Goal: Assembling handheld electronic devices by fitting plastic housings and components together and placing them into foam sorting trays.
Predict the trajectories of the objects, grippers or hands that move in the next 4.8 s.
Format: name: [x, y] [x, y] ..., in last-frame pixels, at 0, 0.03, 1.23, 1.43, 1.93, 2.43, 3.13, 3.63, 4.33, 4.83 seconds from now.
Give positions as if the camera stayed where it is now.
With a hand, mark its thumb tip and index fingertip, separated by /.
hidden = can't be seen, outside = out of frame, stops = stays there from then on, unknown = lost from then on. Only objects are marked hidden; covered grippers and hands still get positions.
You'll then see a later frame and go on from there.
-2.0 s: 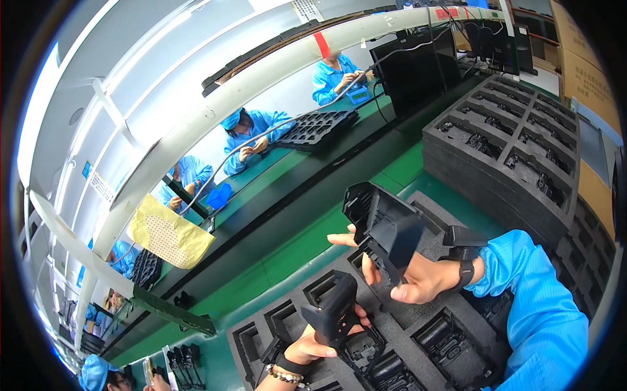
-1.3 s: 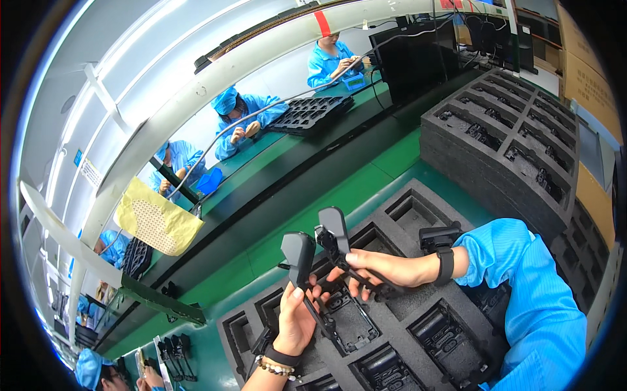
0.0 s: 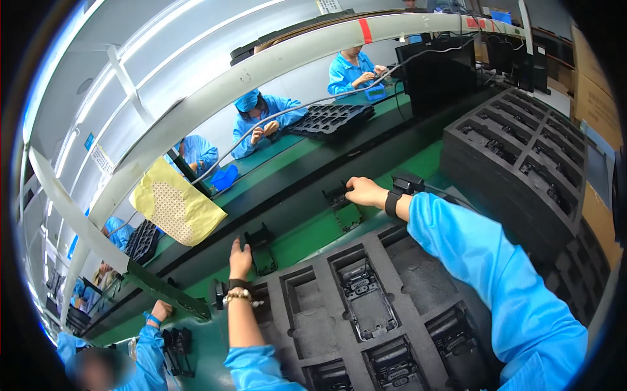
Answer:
black plastic device housing: [261, 248] [263, 247] [244, 264] stops
black plastic device housing: [342, 206] [344, 205] [323, 216] stops
black plastic device housing: hidden hidden outside outside [170, 310] [312, 259] [314, 253] [322, 257] [330, 264] [332, 265]
black plastic device housing: [364, 295] [364, 295] [366, 313] [363, 312] [374, 269] [375, 245] [369, 224] [369, 216] [372, 226] [366, 231]
left hand: [247, 244]/[238, 234] [249, 247]/[242, 238] outside outside [141, 326]/[141, 275] [312, 266]/[315, 244] [311, 254]/[319, 240] [291, 254]/[331, 240] [341, 269]/[313, 245] [351, 274]/[301, 250]
right hand: [349, 191]/[351, 187] [352, 196]/[353, 191] [368, 276]/[360, 265] [361, 272]/[360, 270] [363, 260]/[355, 236] [365, 246]/[352, 234] [366, 235]/[354, 214] [375, 207]/[355, 213] [370, 257]/[359, 224] [369, 279]/[356, 227]

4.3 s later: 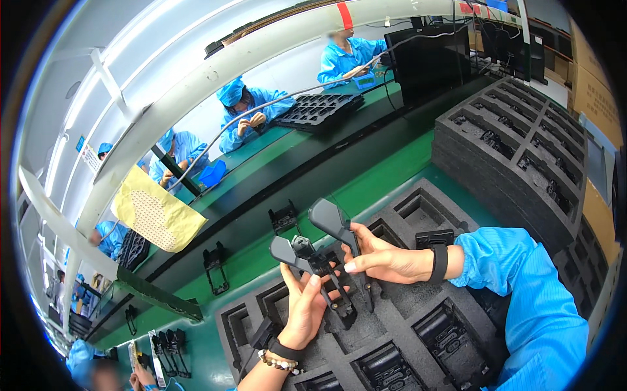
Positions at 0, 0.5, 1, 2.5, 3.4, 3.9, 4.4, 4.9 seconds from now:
black plastic device housing: [309, 272] [312, 272] [299, 270] [294, 257] stops
black plastic device housing: [343, 239] [334, 245] [331, 244] [330, 232] stops
left hand: [319, 277]/[293, 250] [330, 281]/[280, 256] [294, 274]/[295, 250] [284, 266]/[285, 265] stops
right hand: [348, 265]/[340, 227] [349, 288]/[336, 230] [343, 255]/[324, 254] [352, 231]/[337, 231] stops

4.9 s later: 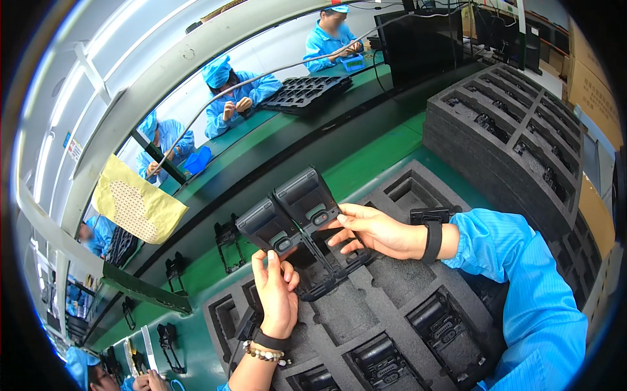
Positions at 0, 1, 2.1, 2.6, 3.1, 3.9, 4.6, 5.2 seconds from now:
black plastic device housing: [281, 243] [281, 243] [281, 243] [277, 248] [281, 251] [289, 240] [277, 275] [228, 208]
black plastic device housing: [317, 215] [317, 215] [317, 215] [323, 215] [359, 202] [322, 218] [339, 245] [317, 182]
left hand: [271, 252]/[273, 251] [269, 252]/[273, 249] [269, 252]/[273, 250] [264, 252]/[277, 251] [258, 252]/[283, 236] [296, 264]/[290, 235] [305, 309]/[295, 238] [218, 206]/[215, 201]
right hand: [340, 217]/[324, 217] [340, 217]/[325, 218] [340, 218]/[323, 216] [344, 212]/[339, 217] [353, 192]/[337, 217] [333, 240]/[312, 243] [349, 280]/[313, 230] [334, 214]/[323, 194]

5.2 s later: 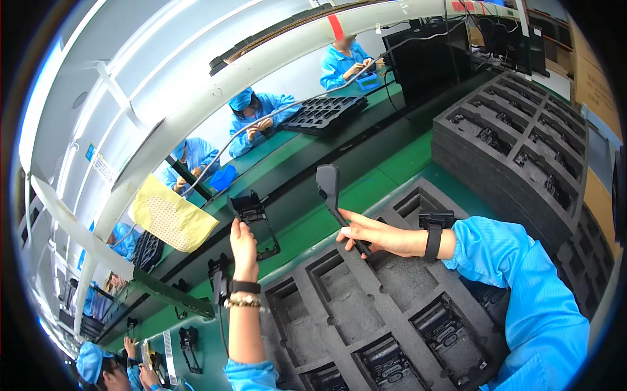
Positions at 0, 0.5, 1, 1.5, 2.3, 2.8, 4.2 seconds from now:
black plastic device housing: [254, 223] [292, 225] [279, 237] stops
black plastic device housing: [333, 200] [330, 204] [330, 207] [356, 161] [356, 179] stops
black plastic device housing: [325, 381] [325, 381] [325, 381] [325, 381] [325, 381] [325, 381] [292, 257]
black plastic device housing: [489, 298] [489, 298] [489, 298] [489, 298] [489, 298] [489, 298] [335, 221]
left hand: [244, 221]/[241, 216] [285, 241]/[277, 227] [292, 263]/[297, 259] [294, 259]/[301, 263] [285, 261]/[286, 258] outside/[320, 386] [293, 280]/[295, 244]
right hand: [346, 228]/[339, 211] [343, 234]/[337, 215] [349, 222]/[339, 214] [364, 159]/[363, 162] [430, 202]/[426, 187] [509, 292]/[498, 262] [342, 227]/[328, 205]

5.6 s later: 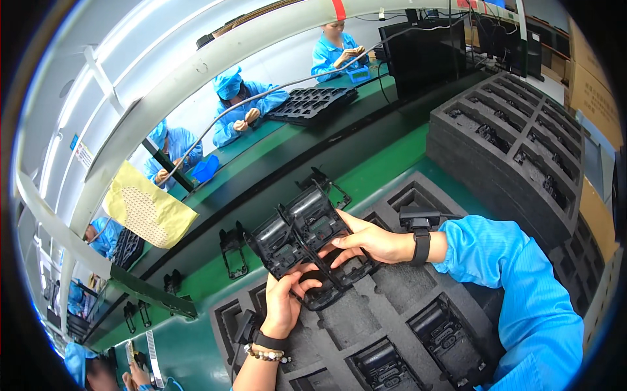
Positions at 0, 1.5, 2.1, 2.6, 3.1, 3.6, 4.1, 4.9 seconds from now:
right hand: [333, 241]/[322, 208] [334, 240]/[322, 209] [334, 241]/[322, 209] [334, 241]/[322, 208] [334, 240]/[322, 208] [333, 241]/[322, 209] [339, 208]/[324, 217] [330, 259]/[321, 236]

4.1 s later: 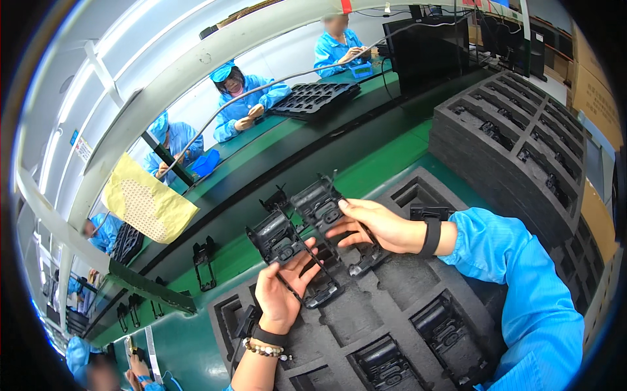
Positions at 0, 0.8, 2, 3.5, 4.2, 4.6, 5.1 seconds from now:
black plastic device housing: [329, 217] [329, 226] [324, 205] [318, 221] [319, 220] [353, 196] [326, 211]
left hand: [275, 260]/[299, 241] [303, 262]/[292, 236] [266, 255]/[267, 251] [266, 256]/[267, 251] [267, 256]/[276, 249] [255, 254]/[287, 240] [306, 268]/[276, 240]
right hand: [342, 202]/[326, 212] [333, 254]/[323, 230] [345, 208]/[329, 210] [339, 220]/[322, 217] [338, 220]/[325, 221] [350, 198]/[336, 213] [337, 223]/[316, 233]

